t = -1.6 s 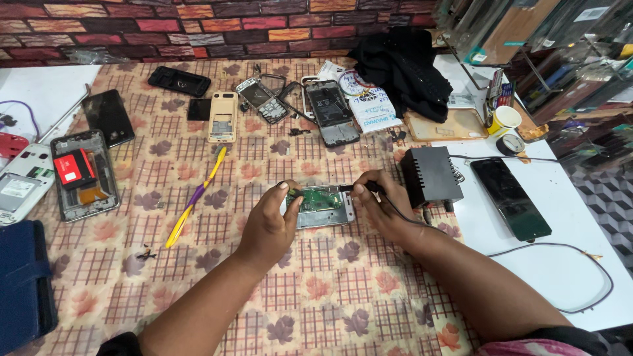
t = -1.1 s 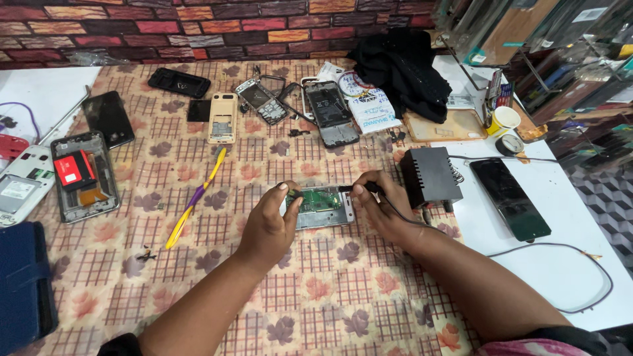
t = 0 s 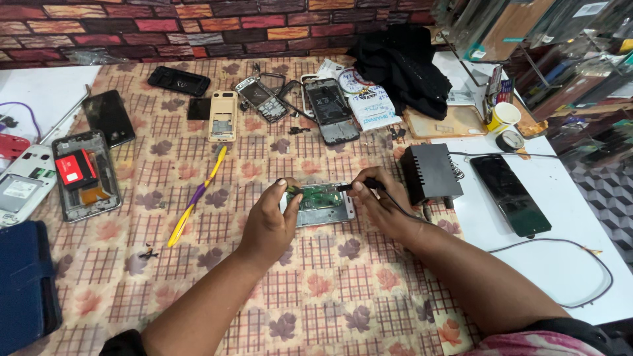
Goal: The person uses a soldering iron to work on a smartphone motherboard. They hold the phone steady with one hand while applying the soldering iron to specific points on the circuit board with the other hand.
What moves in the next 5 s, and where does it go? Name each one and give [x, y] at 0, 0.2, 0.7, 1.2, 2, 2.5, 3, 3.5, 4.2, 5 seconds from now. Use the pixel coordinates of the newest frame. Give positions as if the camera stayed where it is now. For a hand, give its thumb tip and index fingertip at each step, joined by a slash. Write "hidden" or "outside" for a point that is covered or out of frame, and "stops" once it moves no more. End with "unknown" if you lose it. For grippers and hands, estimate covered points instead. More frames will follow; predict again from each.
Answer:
black corded soldering iron: [364, 184] [364, 184] [365, 184] [365, 185] [348, 212] [351, 209] [370, 178] [368, 181] [361, 193] [360, 198]
right hand: [357, 185]/[359, 181] [358, 185]/[359, 181] [359, 185]/[361, 181] [358, 187]/[361, 182] [347, 218]/[346, 211] [348, 213]/[348, 206] [369, 180]/[367, 176] [364, 181]/[365, 177] [354, 194]/[359, 191] [355, 200]/[357, 199]

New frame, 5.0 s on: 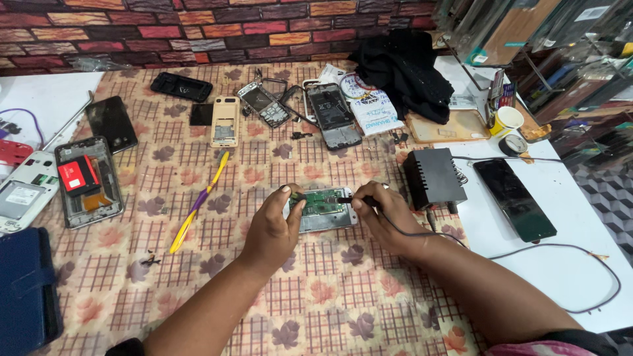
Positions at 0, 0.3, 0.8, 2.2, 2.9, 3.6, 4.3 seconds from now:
black corded soldering iron: [361, 201] [373, 184] [370, 187] stops
right hand: [356, 203]/[358, 202] [368, 182]/[368, 181] [365, 186]/[366, 183] stops

